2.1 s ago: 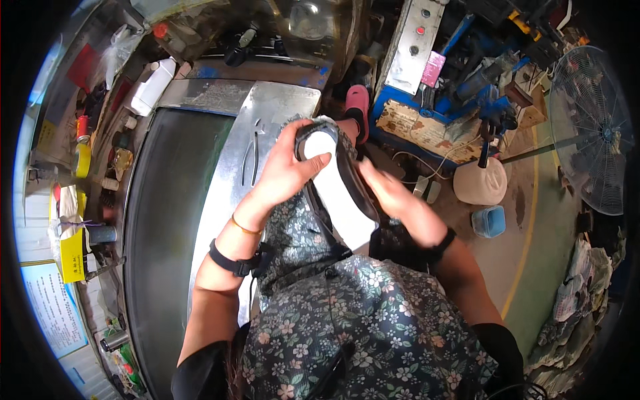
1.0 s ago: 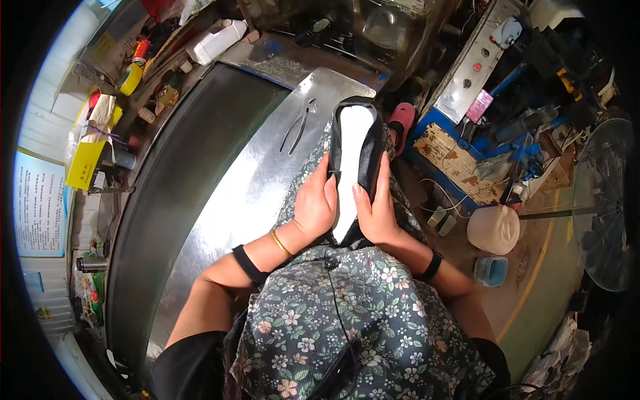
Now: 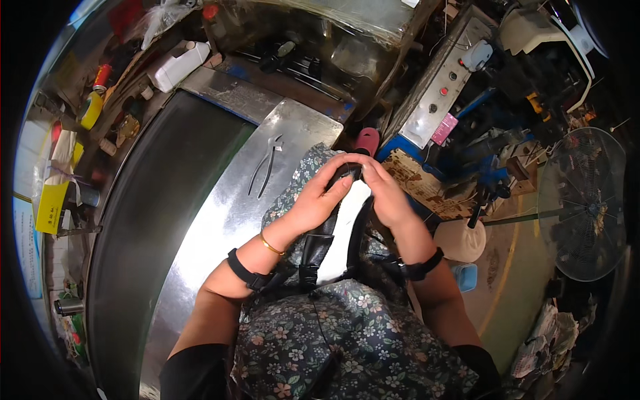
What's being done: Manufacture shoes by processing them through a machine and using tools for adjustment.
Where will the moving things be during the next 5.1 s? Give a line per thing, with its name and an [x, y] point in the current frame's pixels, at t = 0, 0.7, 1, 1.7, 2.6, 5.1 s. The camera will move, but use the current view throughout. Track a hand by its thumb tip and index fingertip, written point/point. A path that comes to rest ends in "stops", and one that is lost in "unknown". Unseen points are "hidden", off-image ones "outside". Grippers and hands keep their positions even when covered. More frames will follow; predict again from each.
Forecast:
black leather shoe with white insole: [337, 226] [397, 252] [363, 254] [295, 65] stops
left hand: [351, 183]/[355, 159] [387, 282]/[408, 232] [286, 188]/[279, 171] [273, 197]/[264, 179] [347, 215]/[351, 195] [344, 212]/[348, 197]
right hand: [368, 167]/[349, 160] [431, 227]/[400, 197] [422, 239]/[402, 234] [294, 197]/[286, 192] [465, 202]/[471, 208] [469, 206]/[476, 209]

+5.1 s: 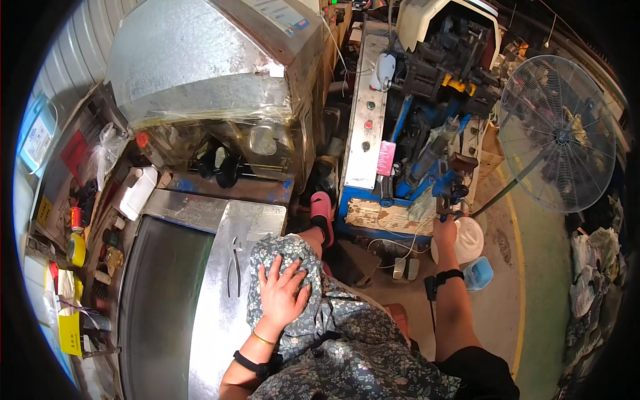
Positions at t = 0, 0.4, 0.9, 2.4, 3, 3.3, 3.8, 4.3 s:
right hand: [437, 219]/[446, 217] [435, 218]/[441, 221] [439, 217]/[428, 221] [423, 230]/[442, 223] [431, 219]/[433, 223] [435, 220]/[441, 220] stops

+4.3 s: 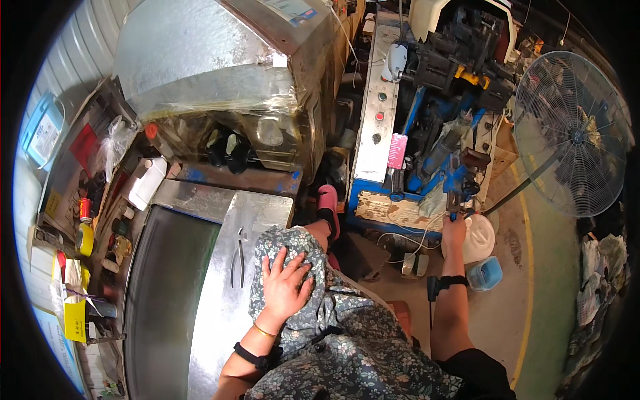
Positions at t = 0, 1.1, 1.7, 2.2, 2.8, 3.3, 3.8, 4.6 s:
black leather shoe with white insole: hidden hidden outside outside [174, 313] [300, 307] [297, 306] [307, 306]
left hand: [309, 280]/[308, 268] [204, 311]/[192, 301] [157, 387]/[142, 379] [161, 397]/[165, 394] [173, 349]/[182, 338] [301, 305]/[266, 253] [252, 251]/[274, 251] [294, 284]/[274, 259]
right hand: [446, 215]/[453, 216] [399, 217]/[404, 225] [394, 239]/[400, 239] [453, 212]/[460, 214] [351, 235]/[352, 214] [287, 289]/[281, 267] [288, 296]/[279, 273] [319, 283]/[308, 281]

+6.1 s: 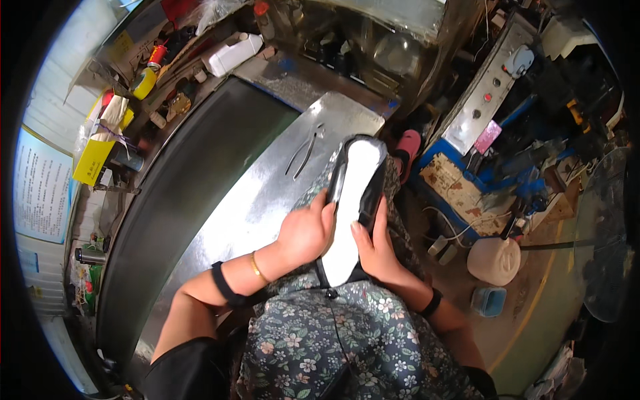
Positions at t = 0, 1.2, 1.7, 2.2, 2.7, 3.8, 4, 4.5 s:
black leather shoe with white insole: [352, 208] [359, 207] [356, 214] [375, 169] [371, 179] [377, 227] [407, 255] [397, 233]
left hand: [330, 210]/[320, 197] [364, 178]/[371, 148] [366, 217]/[376, 151] [369, 249]/[395, 253] [442, 236]/[464, 219] [434, 194]/[441, 159] [434, 222]/[423, 203] [324, 157]/[319, 139]
right hand: [352, 226]/[381, 194] [370, 169]/[362, 153] [371, 195]/[378, 154] [396, 182]/[392, 157] [393, 180]/[393, 155] [447, 206]/[418, 186] [453, 229]/[437, 202] [454, 251]/[444, 235]

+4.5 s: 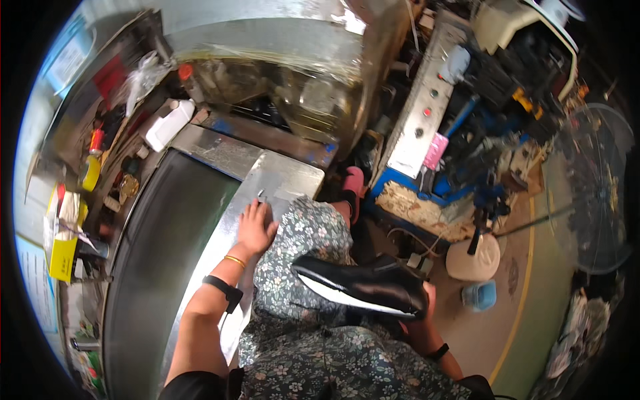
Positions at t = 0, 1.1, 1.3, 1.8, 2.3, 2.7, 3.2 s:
black leather shoe with white insole: [362, 286] [294, 131] stops
left hand: [275, 222]/[266, 204] [265, 229]/[261, 209] [264, 229]/[261, 209] [264, 226]/[262, 207] [277, 226]/[268, 209] [281, 227]/[271, 209] [271, 227]/[264, 210]
right hand: [423, 289]/[409, 275] [451, 241]/[468, 232] [445, 238]/[470, 232] [445, 237]/[474, 231] [457, 225]/[478, 225] [458, 228]/[475, 235] [467, 228]/[466, 237]

